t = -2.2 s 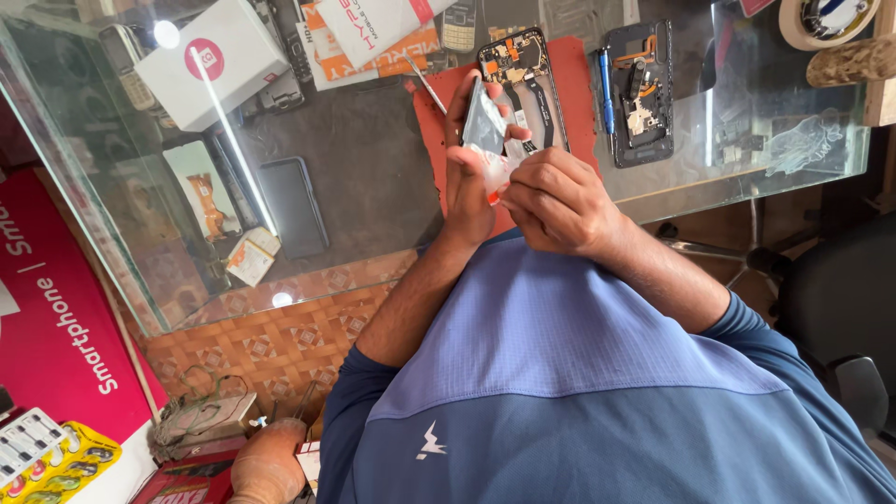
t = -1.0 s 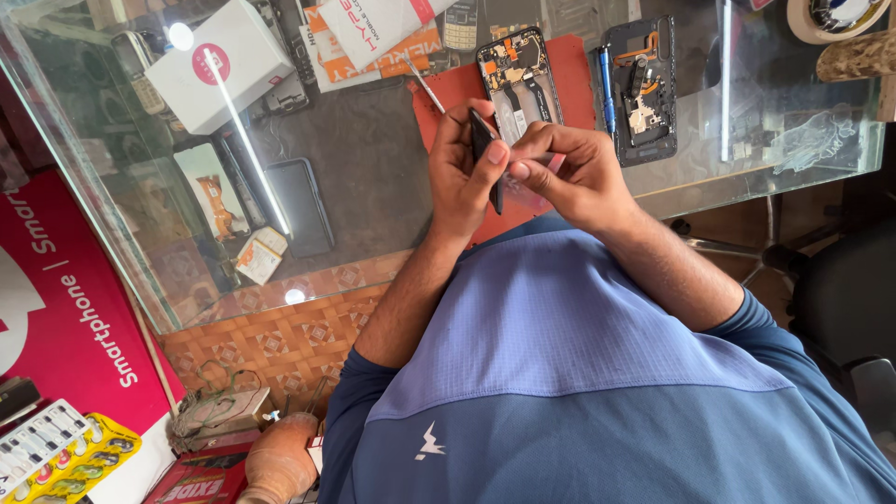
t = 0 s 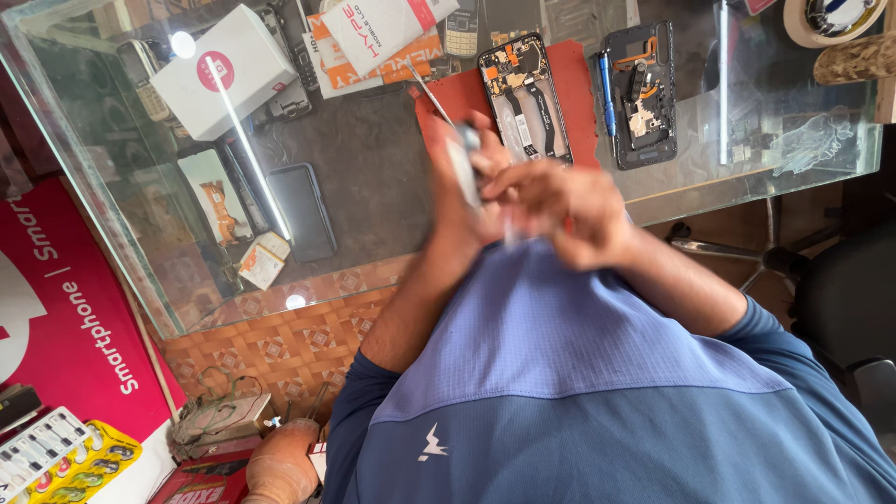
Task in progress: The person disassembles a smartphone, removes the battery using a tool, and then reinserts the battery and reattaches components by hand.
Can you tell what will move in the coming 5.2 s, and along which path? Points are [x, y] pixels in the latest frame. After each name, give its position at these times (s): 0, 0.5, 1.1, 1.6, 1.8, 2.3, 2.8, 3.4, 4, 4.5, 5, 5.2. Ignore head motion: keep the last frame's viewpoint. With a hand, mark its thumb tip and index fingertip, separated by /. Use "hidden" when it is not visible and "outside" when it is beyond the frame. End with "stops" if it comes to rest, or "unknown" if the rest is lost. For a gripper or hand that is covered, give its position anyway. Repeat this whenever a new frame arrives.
black phone battery: [466, 168] [434, 158] [458, 143] [455, 151] [460, 158] [488, 150] [499, 138] [508, 135] [513, 165] [520, 156] [524, 166] [521, 173]
small clear plastic bag with red strip: [526, 224] [563, 134] [520, 151] [553, 55] outside outside hidden hidden hidden hidden hidden hidden
left hand: [425, 123]/[470, 119] [369, 133]/[463, 93] [497, 141]/[484, 94] [484, 138]/[471, 103] [453, 138]/[471, 96] [471, 139]/[470, 96] [492, 142]/[484, 110] [505, 145]/[502, 124] [480, 146]/[498, 143] [507, 174]/[514, 153] [505, 176]/[516, 157] [517, 176]/[514, 157]
right hand: [510, 211]/[517, 214] [554, 139]/[579, 148] [572, 123]/[558, 113] [593, 42]/[594, 37] outside [587, 53]/[580, 16] unknown

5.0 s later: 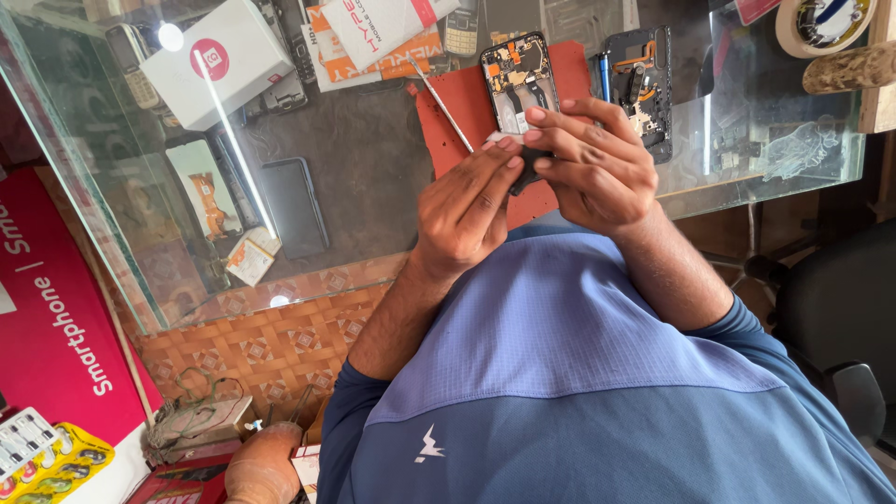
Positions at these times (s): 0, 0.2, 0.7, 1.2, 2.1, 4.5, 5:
black phone battery: [524, 164] [519, 171] [505, 187] [502, 174] stops
left hand: [504, 174]/[516, 154] [515, 174]/[513, 156] [516, 182]/[516, 149] [528, 174]/[505, 148] [525, 178]/[508, 130] [508, 164]/[507, 144] [513, 164]/[509, 146]
right hand: [542, 146]/[547, 165] [534, 156]/[532, 163] [541, 171]/[540, 165] [540, 161]/[541, 165] [536, 158]/[540, 156] unknown

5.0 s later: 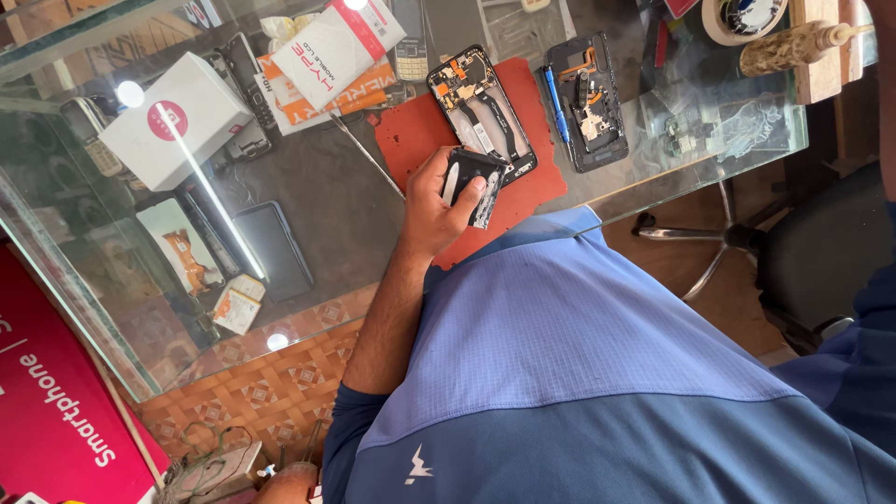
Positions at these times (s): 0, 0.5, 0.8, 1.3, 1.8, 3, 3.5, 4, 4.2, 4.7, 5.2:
black phone battery: [473, 188] [468, 187] [444, 195] [447, 184] stops
small thin metal blade: hidden hidden hidden [475, 177] [485, 167] [469, 158] [468, 159] hidden hidden hidden hidden
opened smartphone frame with flex cables: [480, 116] [480, 116] [480, 116] [480, 116] [485, 103] [502, 101] stops
left hand: [481, 177]/[475, 160] [472, 177]/[460, 154] [455, 186]/[422, 150] [470, 190]/[428, 137] [472, 203]/[432, 147] [473, 209]/[456, 171] stops

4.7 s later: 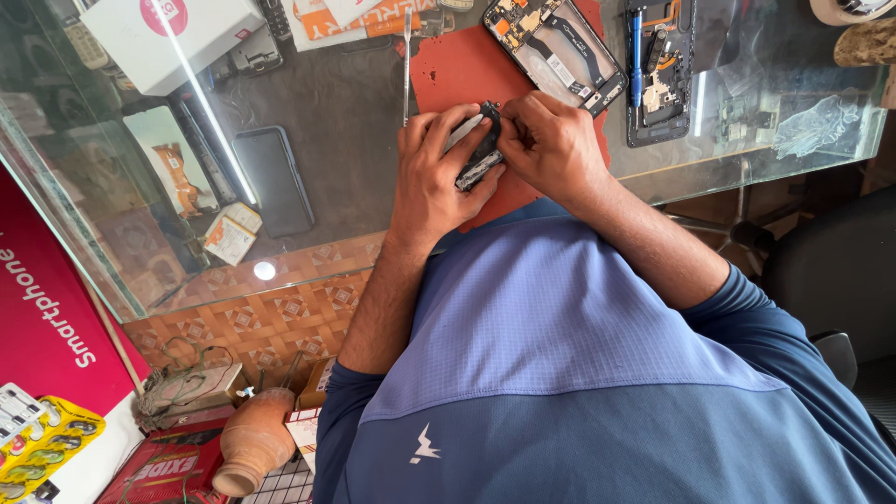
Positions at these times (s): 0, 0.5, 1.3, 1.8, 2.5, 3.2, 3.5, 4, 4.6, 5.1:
small thin metal blade: hidden hidden [523, 141] [523, 146] [507, 114] [502, 110] [502, 111] [512, 124] [526, 140] [547, 108]
left hand: [500, 168]/[487, 124] [498, 167]/[486, 122] [498, 164]/[487, 122] [498, 164]/[487, 122] [507, 160]/[481, 109] [508, 162]/[483, 114] [503, 160]/[482, 112] [505, 155]/[482, 111] [507, 157]/[482, 108] [506, 159]/[475, 108]
right hand: [503, 123]/[508, 115] [511, 133]/[512, 128] [522, 146]/[525, 141] [528, 158]/[533, 153] [515, 121]/[522, 111] [508, 119]/[517, 111] [507, 122]/[518, 116] [516, 133]/[523, 124] [530, 146]/[537, 137] [549, 116]/[556, 115]

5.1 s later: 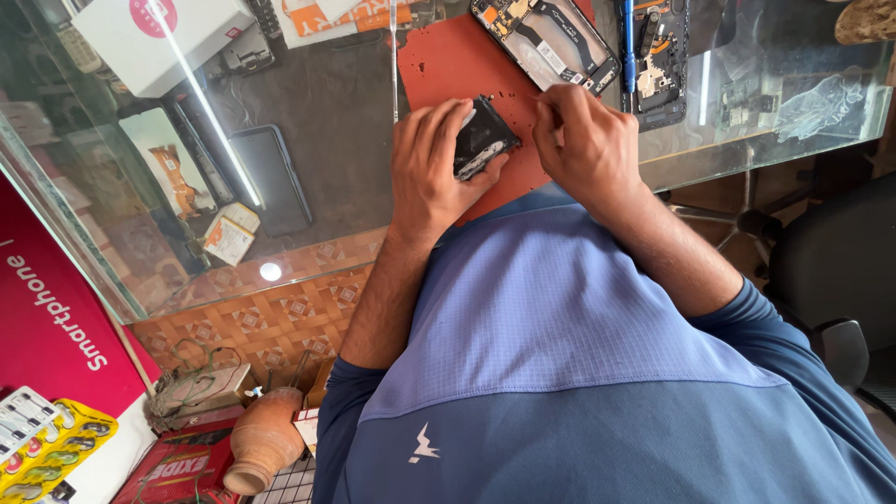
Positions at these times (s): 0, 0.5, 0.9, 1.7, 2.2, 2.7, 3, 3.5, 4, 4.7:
black phone battery: [482, 137] [475, 163] [456, 162] [491, 177] [494, 180] [503, 188] [486, 174] [459, 148] [456, 134] [462, 136]
left hand: [501, 152]/[467, 100] [501, 199]/[461, 131] [407, 162]/[450, 114] [506, 179]/[501, 153] [516, 176]/[501, 171] [526, 185]/[509, 180] [490, 152]/[493, 154] [446, 121]/[449, 119] [459, 132]/[438, 92] [474, 133]/[452, 97]
right hand: [544, 107]/[551, 104] [547, 137]/[540, 136] [543, 167]/[537, 164] [523, 149]/[530, 146] [527, 157]/[527, 159] [528, 158]/[527, 170] [546, 111]/[531, 120] [530, 127]/[540, 111] [547, 106]/[553, 97] [542, 103]/[555, 105]

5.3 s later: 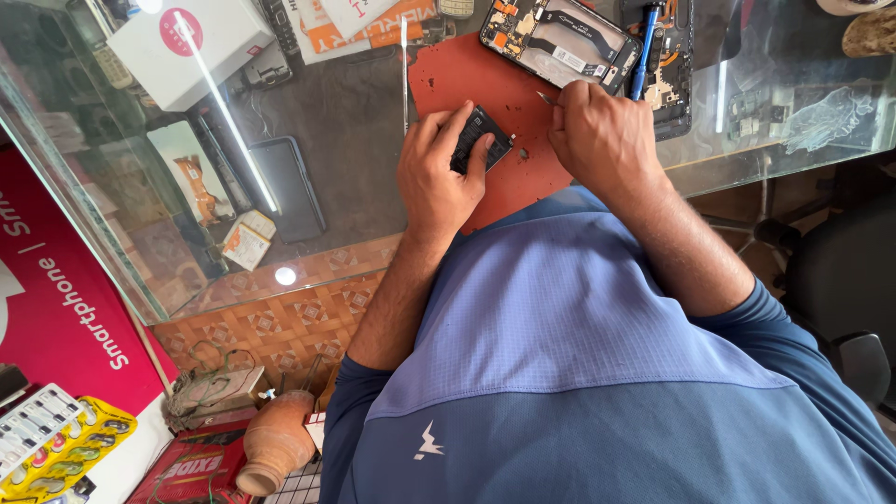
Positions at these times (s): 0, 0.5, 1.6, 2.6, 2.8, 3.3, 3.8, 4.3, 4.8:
black phone battery: [477, 141] [480, 139] [476, 140] [480, 141] [480, 141] [481, 141] [482, 140] [477, 151] [507, 177]
small thin metal blade: [546, 99] [548, 104] [500, 122] [508, 136] [511, 139] [517, 145] [521, 147] [553, 108] [555, 111]
left hand: [488, 135]/[469, 102] [489, 134]/[472, 100] [483, 134]/[476, 101] [483, 133]/[475, 100] [485, 132]/[474, 100] [485, 132]/[476, 99] [486, 130]/[474, 99] [478, 132]/[473, 118] [511, 163]/[512, 148]
right hand: [559, 106]/[576, 109] [558, 110]/[573, 103] [507, 123]/[505, 115] [510, 143]/[511, 137] [516, 145]/[515, 140] [526, 156]/[523, 145] [530, 161]/[527, 152] [562, 126]/[557, 111] [539, 162]/[537, 164]

